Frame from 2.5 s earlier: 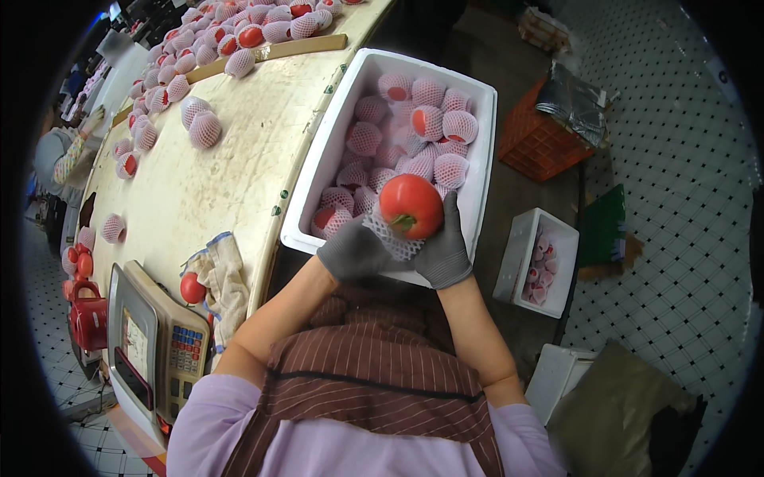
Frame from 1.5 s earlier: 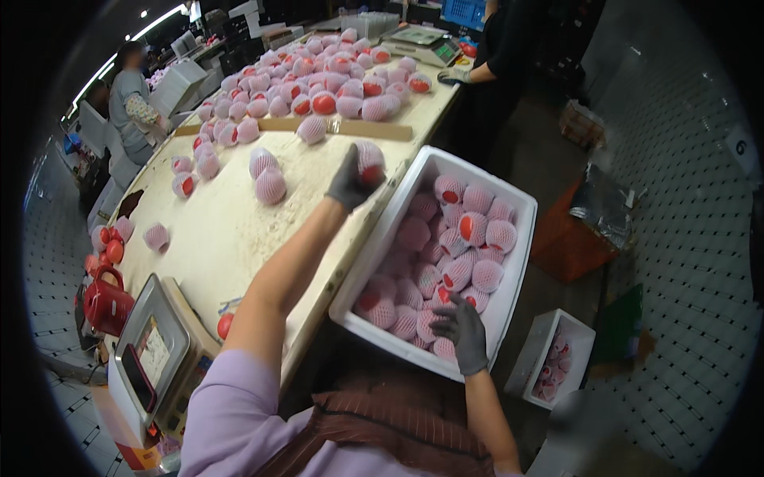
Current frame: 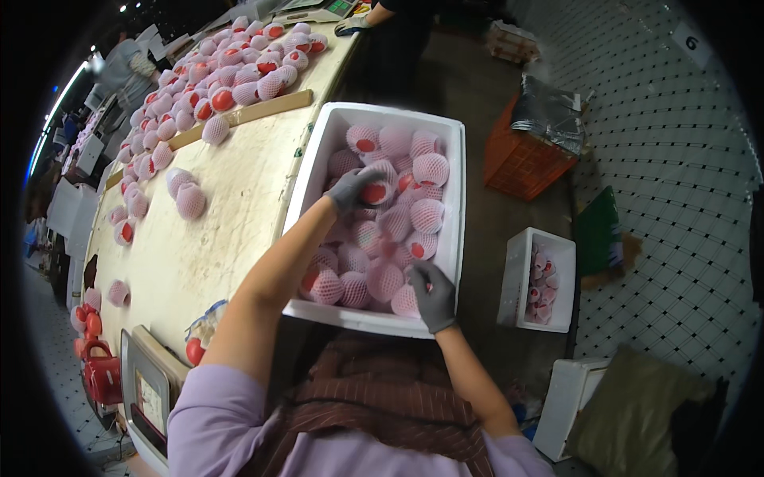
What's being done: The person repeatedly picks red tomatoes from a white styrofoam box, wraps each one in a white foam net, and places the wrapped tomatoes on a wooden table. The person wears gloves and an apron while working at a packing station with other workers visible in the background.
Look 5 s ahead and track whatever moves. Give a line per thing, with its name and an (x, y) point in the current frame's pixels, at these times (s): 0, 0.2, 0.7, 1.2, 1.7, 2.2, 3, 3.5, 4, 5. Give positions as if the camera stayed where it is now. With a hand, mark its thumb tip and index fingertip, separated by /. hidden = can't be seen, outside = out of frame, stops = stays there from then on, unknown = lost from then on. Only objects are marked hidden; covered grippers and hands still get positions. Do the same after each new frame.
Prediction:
red tomato: (375, 190) (373, 254) (364, 286) (366, 286) (335, 290) (338, 281) (377, 284) (365, 272) stops
white foam net: (377, 185) (376, 243) (363, 270) (371, 258) (382, 265) (415, 240) (395, 251) (429, 242) (381, 263) (362, 268)
left hand: (382, 171)/(380, 171) (357, 226)/(378, 225) (356, 270)/(369, 256) (341, 260)/(380, 258) (333, 288)/(361, 256) (361, 278)/(370, 259) (395, 305)/(366, 244) (333, 251)/(371, 248) (348, 264)/(364, 250) (377, 297)/(365, 251)
right hand: (412, 273)/(414, 266) (376, 270)/(404, 234) (378, 257)/(385, 249) (397, 252)/(397, 254) (414, 240)/(403, 251) (455, 232)/(438, 212) (406, 246)/(393, 248) (451, 240)/(445, 226) (360, 302)/(372, 260) (391, 256)/(390, 236)

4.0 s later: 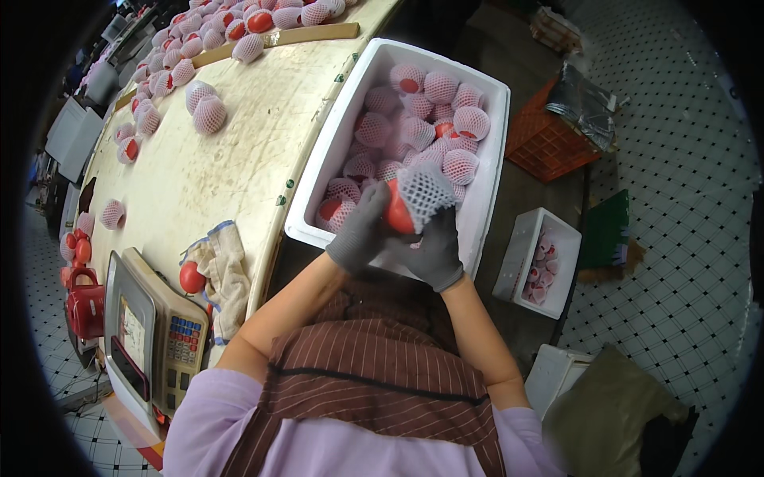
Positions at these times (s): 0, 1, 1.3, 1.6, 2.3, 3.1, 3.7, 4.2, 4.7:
red tomato: (406, 206) (408, 203) (295, 106) (206, 118) stops
white foam net: (426, 194) (405, 196) (289, 105) (205, 116) (199, 119) stops
red tomato: hidden hidden hidden hidden hidden (425, 197) (406, 198) (391, 212) (419, 217)
white foam net: hidden hidden hidden hidden hidden (427, 183) (442, 189) (448, 210) (448, 199)
left hand: (386, 192)/(401, 182) (410, 232)/(413, 178) (315, 125)/(287, 90) (224, 108)/(209, 90) (380, 147)/(381, 129) (434, 225)/(410, 173) (415, 216)/(403, 160) (362, 192)/(405, 191) (415, 214)/(413, 189)
right hand: (390, 235)/(414, 191) (432, 192)/(430, 174) (447, 186)/(423, 176) (475, 207)/(456, 203) (447, 224)/(439, 222) (460, 190)/(447, 187) (467, 183)/(444, 182) (495, 195)/(465, 177) (415, 215)/(441, 190)

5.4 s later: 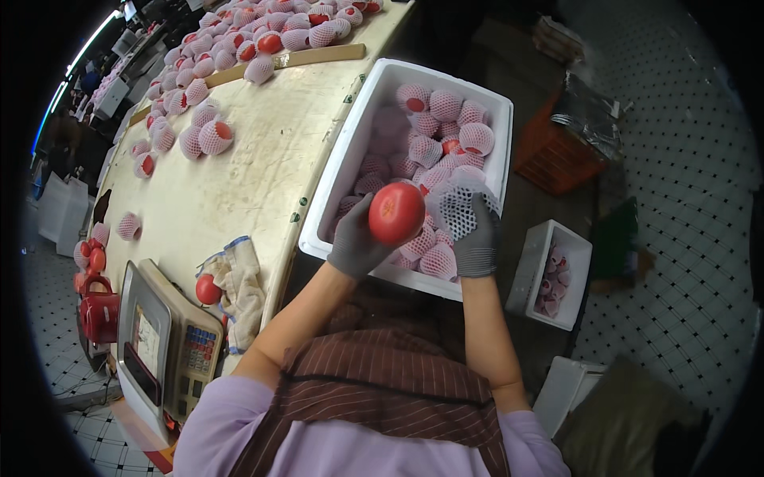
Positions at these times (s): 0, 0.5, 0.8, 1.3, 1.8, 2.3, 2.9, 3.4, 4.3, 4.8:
red tomato: (396, 213) (420, 215) (429, 213) (414, 227) (408, 247) (310, 132) hidden hidden hidden hidden
white foam net: (461, 206) (446, 205) (405, 234) (412, 199) (403, 247) (309, 128) hidden hidden hidden hidden
red tomato: (413, 99) (413, 99) (413, 99) (413, 99) (413, 99) (413, 99) (413, 99) (419, 116) (433, 154) (434, 229)
white foam net: (413, 95) (413, 95) (413, 95) (413, 95) (413, 95) (413, 95) (413, 95) (419, 111) (432, 150) (432, 222)
left hand: (388, 208)/(400, 194) (394, 216)/(401, 195) (405, 235)/(412, 219) (390, 204)/(378, 203) (415, 259)/(423, 205) (287, 111)/(313, 109) (388, 85)/(384, 89) (406, 113)/(406, 97) (439, 154)/(428, 135) (434, 230)/(423, 198)
right hand: (478, 195)/(469, 187) (405, 236)/(431, 198) (471, 206)/(430, 194) (444, 221)/(424, 199) (423, 223)/(417, 203) (418, 244)/(420, 228) (403, 259)/(406, 248) (426, 262)/(427, 258) (450, 234)/(462, 217) (464, 221)/(449, 215)

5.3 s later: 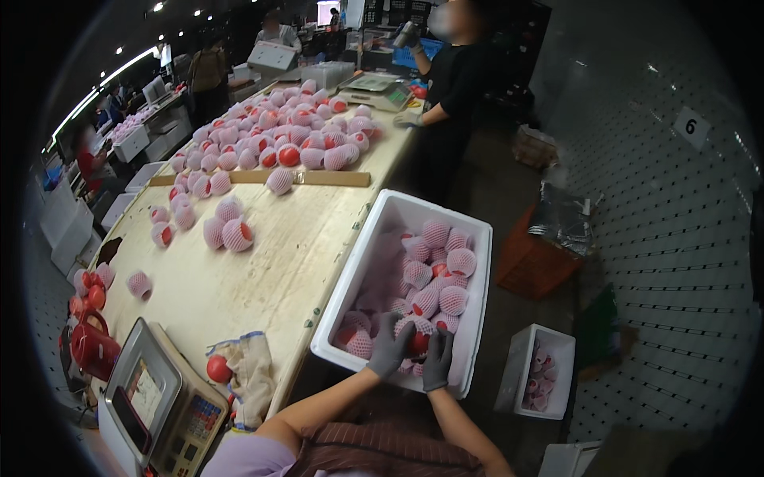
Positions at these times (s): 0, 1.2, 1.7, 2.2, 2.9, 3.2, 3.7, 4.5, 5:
red tomato: (414, 339) (407, 347) (388, 326) (382, 342) (410, 334) (417, 330) (398, 327) (413, 330) (415, 323)
white foam net: (413, 328) (424, 325) (406, 303) (421, 336) (433, 323) (423, 309) (464, 320) (393, 348) (410, 320)
left hand: (410, 328)/(401, 317) (398, 341)/(408, 312) (355, 308)/(392, 305) (361, 307)/(402, 317) (390, 315)/(416, 335) (413, 352)/(406, 312) (380, 310)/(411, 312) (388, 337)/(401, 328) (405, 358)/(408, 321)
right hand: (431, 336)/(435, 327) (449, 314)/(443, 321) (423, 338)/(431, 315) (444, 333)/(440, 334) (414, 342)/(421, 319) (434, 318)/(425, 316) (485, 314)/(473, 308) (447, 321)/(413, 313) (422, 323)/(430, 304)

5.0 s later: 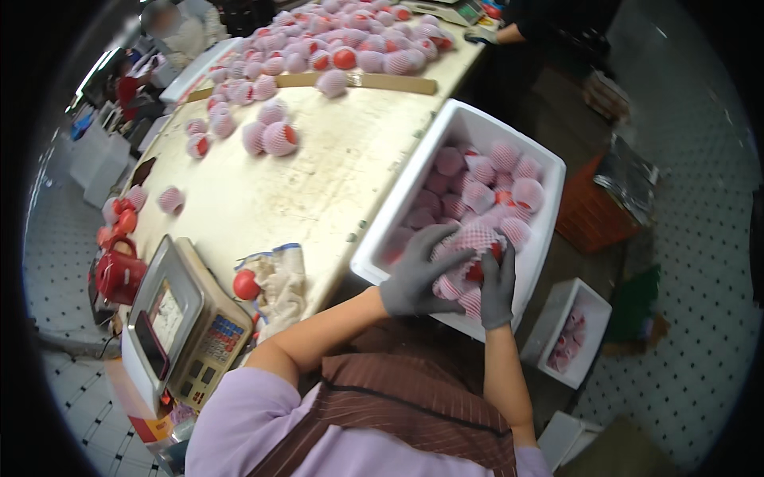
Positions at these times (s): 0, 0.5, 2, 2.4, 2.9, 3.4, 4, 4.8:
red tomato: (474, 254) (315, 135) (324, 130) stops
white foam net: (468, 249) (316, 133) (326, 127) stops
red tomato: (398, 248) (398, 248) (408, 262) (468, 247) (480, 271) (483, 288) (479, 307) (472, 317)
white foam net: (400, 247) (400, 247) (406, 264) (473, 246) (489, 252) (496, 256) (495, 260) (505, 286)
left hand: (455, 293)/(468, 252) (336, 136)/(317, 109) (427, 274)/(435, 245) (459, 225)/(459, 219) (448, 243)/(454, 235) (452, 250)/(463, 241) (455, 261)/(468, 271) (465, 277)/(467, 288)
right hand: (480, 256)/(491, 234) (511, 262)/(511, 251) (483, 278)/(485, 269) (442, 278)/(495, 238) (486, 257)/(493, 247) (509, 241)/(494, 251) (502, 227)/(488, 234) (484, 250)/(490, 257)

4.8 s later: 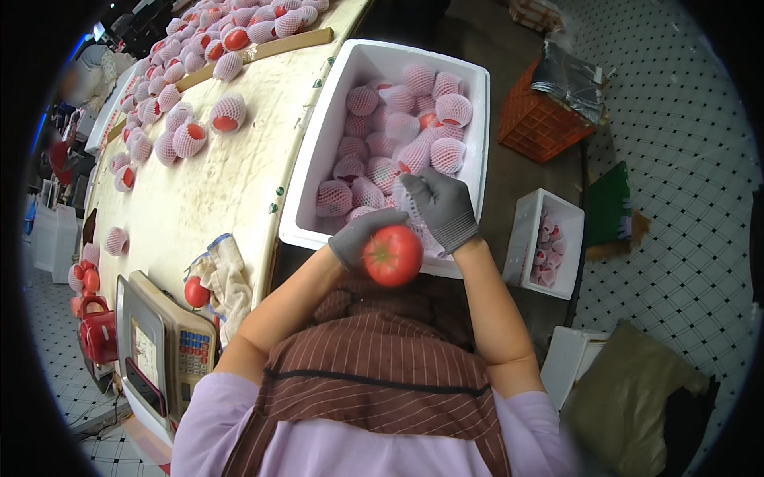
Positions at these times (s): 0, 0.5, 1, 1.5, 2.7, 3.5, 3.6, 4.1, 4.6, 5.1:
red tomato: (393, 255) (362, 237) (385, 206) (403, 208) (402, 196) (378, 200) (353, 183) (221, 122) (209, 117) (209, 117)
white foam net: (417, 209) (417, 203) (478, 169) (422, 176) (382, 226) (374, 201) (346, 184) (219, 118) (205, 114) (205, 114)
left hand: (397, 213)/(403, 223) (358, 211)/(375, 217) (358, 181)/(390, 179) (408, 238)/(397, 179) (382, 221)/(394, 204) (383, 234)/(373, 154) (371, 221)/(352, 142) (228, 116)/(207, 112) (313, 105)/(299, 86) (460, 174)/(458, 152)
right hand: (406, 178)/(419, 184) (446, 177)/(422, 188) (495, 175)/(483, 158) (421, 186)/(413, 184) (447, 176)/(401, 170) (403, 185)/(389, 179) (392, 185)/(380, 180) (393, 198)/(390, 195) (464, 117)/(472, 96) (456, 120)/(468, 95)

